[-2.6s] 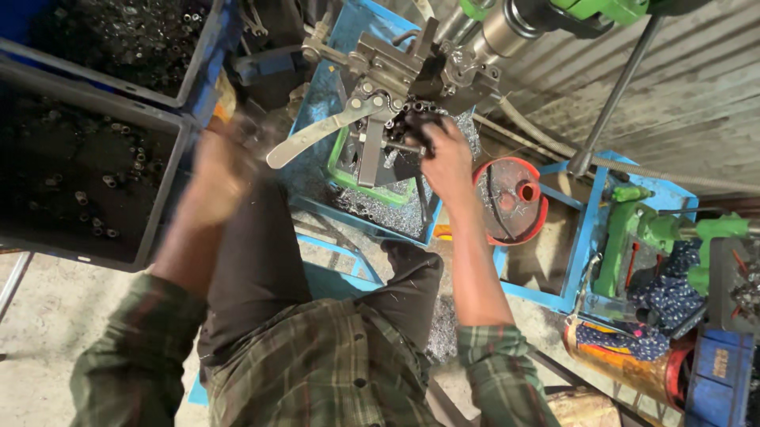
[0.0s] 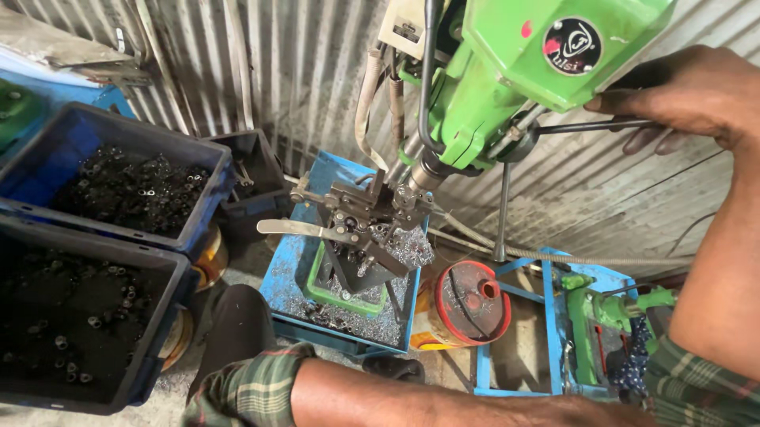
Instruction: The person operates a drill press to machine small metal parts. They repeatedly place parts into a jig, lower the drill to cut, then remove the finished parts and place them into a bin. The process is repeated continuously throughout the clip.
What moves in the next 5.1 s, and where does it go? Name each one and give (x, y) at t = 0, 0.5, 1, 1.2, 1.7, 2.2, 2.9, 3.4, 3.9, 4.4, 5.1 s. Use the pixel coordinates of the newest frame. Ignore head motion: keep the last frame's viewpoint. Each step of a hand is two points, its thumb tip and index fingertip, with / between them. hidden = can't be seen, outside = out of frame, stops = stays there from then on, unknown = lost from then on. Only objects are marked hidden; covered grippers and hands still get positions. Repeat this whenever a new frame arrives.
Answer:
silver toggle clamp lever: (303, 229) (313, 228) (316, 215) (315, 211) (321, 216) (328, 217) (328, 218) (326, 217) (324, 216) (323, 214) (315, 247)
black spoked drill press feed handle: (576, 127) (577, 131) (545, 154) (526, 191) (503, 188) (502, 184) (502, 182) (504, 179) (504, 175) (526, 161) (513, 201)
right hand: (597, 107)/(614, 102) (592, 108)/(629, 109) (552, 160)/(588, 157) (553, 205)/(520, 213) (541, 197)/(509, 200) (544, 188)/(514, 189) (545, 180)/(517, 182) (545, 171)/(518, 175) (543, 167)/(517, 171) (548, 146)/(521, 148) (409, 225)/(411, 216)

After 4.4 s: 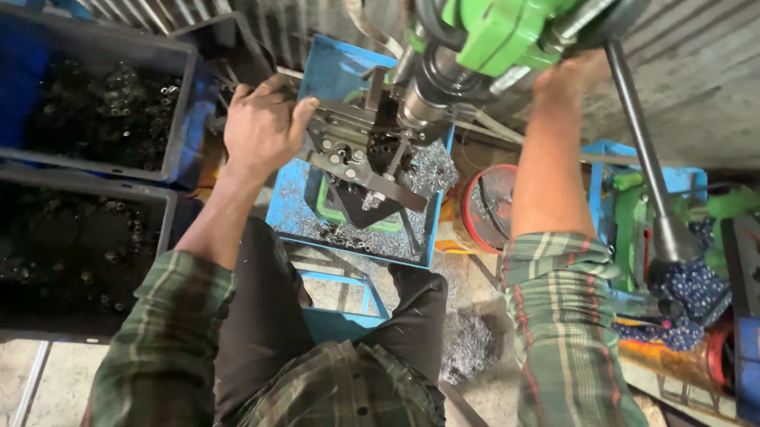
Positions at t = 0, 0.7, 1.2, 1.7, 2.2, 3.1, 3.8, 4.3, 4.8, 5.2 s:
silver toggle clamp lever: (297, 148) (294, 191) (287, 204) (287, 204) (277, 208) (264, 217) (271, 204) (251, 199) (278, 152) (278, 151)
black spoked drill press feed handle: (600, 42) (569, 117) (569, 117) (569, 117) (569, 117) (569, 117) (569, 117) (569, 117) outside (645, 88)
small metal bushing: hidden (404, 152) (362, 274) hidden hidden hidden hidden hidden hidden hidden
small metal bushing: hidden hidden hidden hidden (424, 192) (423, 186) (383, 147) hidden hidden hidden
left hand: (315, 100)/(291, 116) (287, 191)/(266, 174) (340, 257)/(370, 267) (116, 178)/(154, 173) (334, 206)/(318, 181) (363, 217)/(348, 203) (319, 154)/(280, 120) (307, 146)/(268, 112) (321, 115)/(294, 123) (325, 117)/(293, 127)
right hand: (641, 8)/(592, 15) (414, 153)/(418, 140) (399, 259)/(396, 250) (357, 211)/(370, 187) (424, 201)/(428, 178) (416, 198)/(427, 179) (391, 156)/(391, 143) (412, 170)/(419, 157) (748, 169)/(732, 180) (666, 199)/(631, 218)

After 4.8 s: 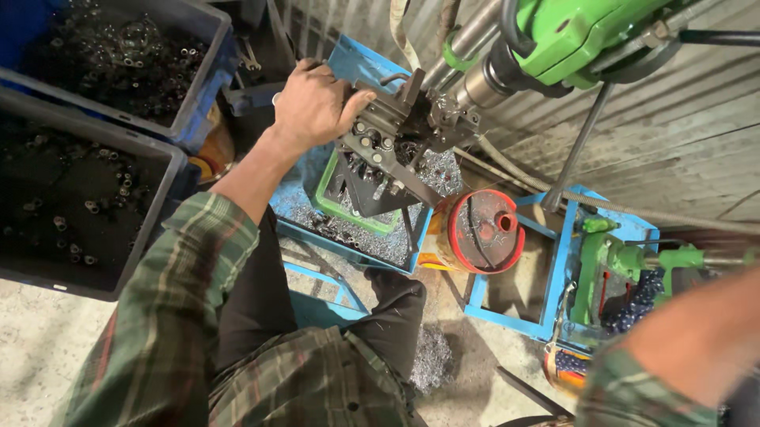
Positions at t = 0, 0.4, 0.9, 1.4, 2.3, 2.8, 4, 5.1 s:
silver toggle clamp lever: (323, 123) (323, 122) (327, 124) (325, 128) (325, 126) (325, 121) (301, 175) (301, 175)
black spoked drill press feed handle: (701, 39) (659, 121) (585, 110) (585, 104) (585, 102) (620, 80) (573, 155) (573, 155)
small metal bushing: hidden hidden hidden hidden hidden hidden (441, 159) (216, 181)
left hand: (371, 97)/(340, 101) (374, 100)/(339, 104) (376, 95)/(337, 106) (373, 96)/(336, 105) (373, 95)/(335, 105) (372, 91)/(336, 100) (364, 254)/(361, 229) (212, 174)/(212, 174)
right hand: (737, 186)/(719, 198) (683, 193)/(642, 216) (601, 112)/(571, 116) (607, 106)/(572, 107) (611, 85)/(584, 84) (631, 42)/(604, 21) (449, 159)/(448, 153) (382, 198)/(397, 204)

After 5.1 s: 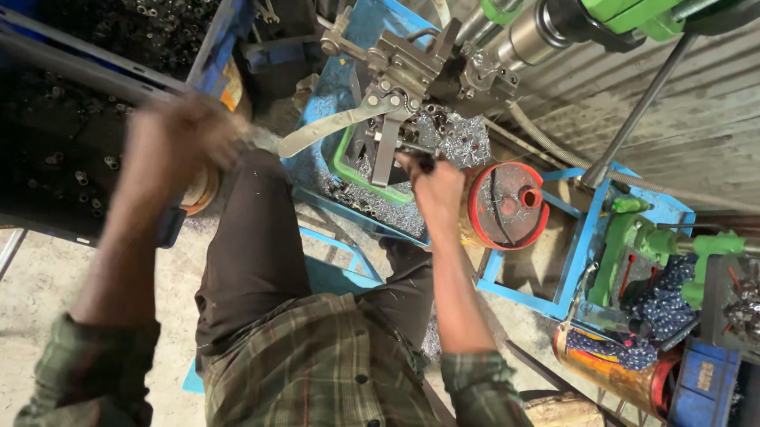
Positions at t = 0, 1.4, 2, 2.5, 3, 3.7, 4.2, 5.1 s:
silver toggle clamp lever: (321, 128) (356, 130) (358, 133) (361, 132) (356, 134) (337, 104) (348, 89) (337, 87)
black spoked drill press feed handle: (642, 104) (642, 104) (642, 104) (642, 104) (642, 104) (642, 104) (624, 116) (631, 66)
small metal bushing: hidden (438, 166) (460, 134) (460, 129) (442, 141) hidden hidden hidden
left hand: (234, 125)/(234, 125) (381, 124)/(349, 131) (380, 127)/(349, 133) (383, 127)/(352, 135) (382, 128)/(349, 135) (377, 72)/(357, 20) (391, 59)/(358, 64) (384, 51)/(352, 59)
right hand: (406, 161)/(422, 168) (441, 168)/(447, 161) (469, 141)/(473, 131) (461, 121)/(471, 117) (457, 156)/(459, 142) (497, 156)/(498, 151) (702, 167)/(708, 168) (640, 79)/(602, 83)

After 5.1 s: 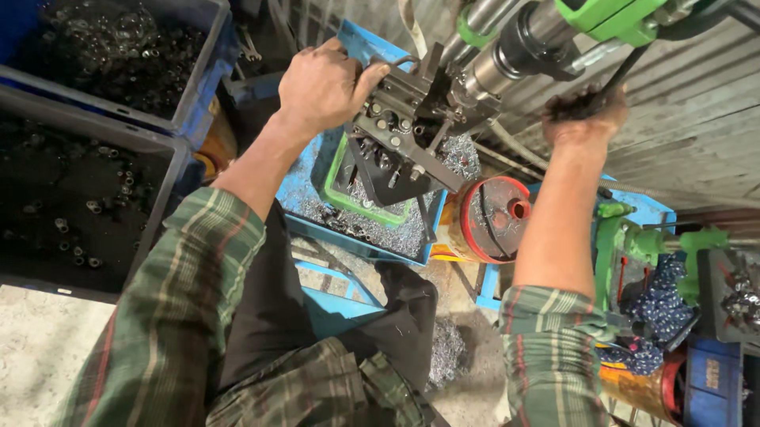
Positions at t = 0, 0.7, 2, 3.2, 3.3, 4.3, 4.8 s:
silver toggle clamp lever: (338, 109) (341, 111) (344, 110) (341, 156) (341, 159) (325, 165) (330, 147)
black spoked drill press feed handle: (620, 74) (615, 76) (613, 68) (627, 126) stops
small metal bushing: hidden hidden hidden (466, 138) (456, 127) (256, 193) hidden
small metal bushing: hidden hidden hidden hidden hidden (402, 184) (467, 180)
left hand: (384, 71)/(350, 82) (388, 71)/(352, 88) (393, 71)/(358, 85) (364, 159)/(334, 127) (328, 160)/(335, 156) (241, 168)/(245, 168) (359, 109)/(330, 76)
right hand: (632, 85)/(596, 91) (634, 71)/(602, 86) (649, 46)/(614, 61) (472, 146)/(479, 132) (465, 140)/(471, 126) (389, 184)/(408, 170) (479, 176)/(470, 173)

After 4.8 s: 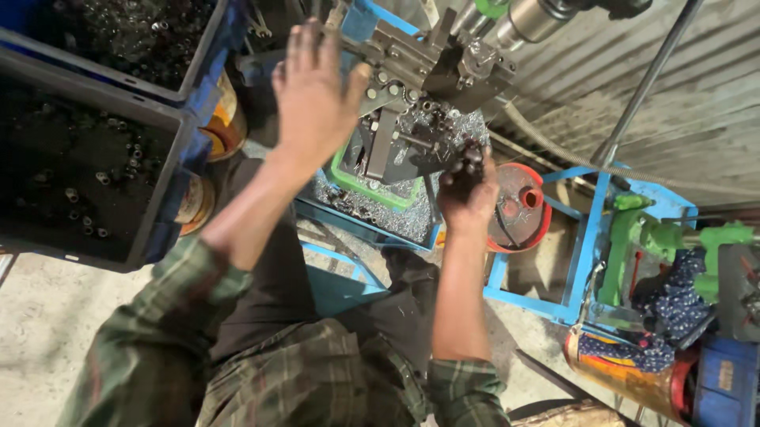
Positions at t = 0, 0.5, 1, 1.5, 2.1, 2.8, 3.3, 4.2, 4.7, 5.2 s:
silver toggle clamp lever: (330, 113) (337, 109) (329, 110) (348, 66) (341, 80) (352, 80) (359, 78) (362, 76) stops
black spoked drill press feed handle: (651, 77) (651, 77) (651, 77) (651, 77) (703, 60) (599, 66) (596, 67) (602, 62) (603, 60) hidden
small metal bushing: (473, 154) (451, 100) (455, 79) hidden hidden hidden hidden hidden hidden hidden
left hand: (360, 70)/(330, 34) (385, 75)/(350, 32) (388, 67)/(353, 25) (402, 32)/(371, 12) (394, 36)/(368, 29) (399, 36)/(382, 31) (402, 35)/(388, 32) (406, 31)/(390, 29) stops
right hand: (486, 149)/(476, 147) (457, 115)/(464, 95) (462, 87)/(481, 81) (723, 98)/(717, 99) (728, 114)/(691, 158) (669, 57)/(623, 73) (662, 44)/(627, 64) (671, 41)/(632, 49) (679, 38)/(638, 41) unknown

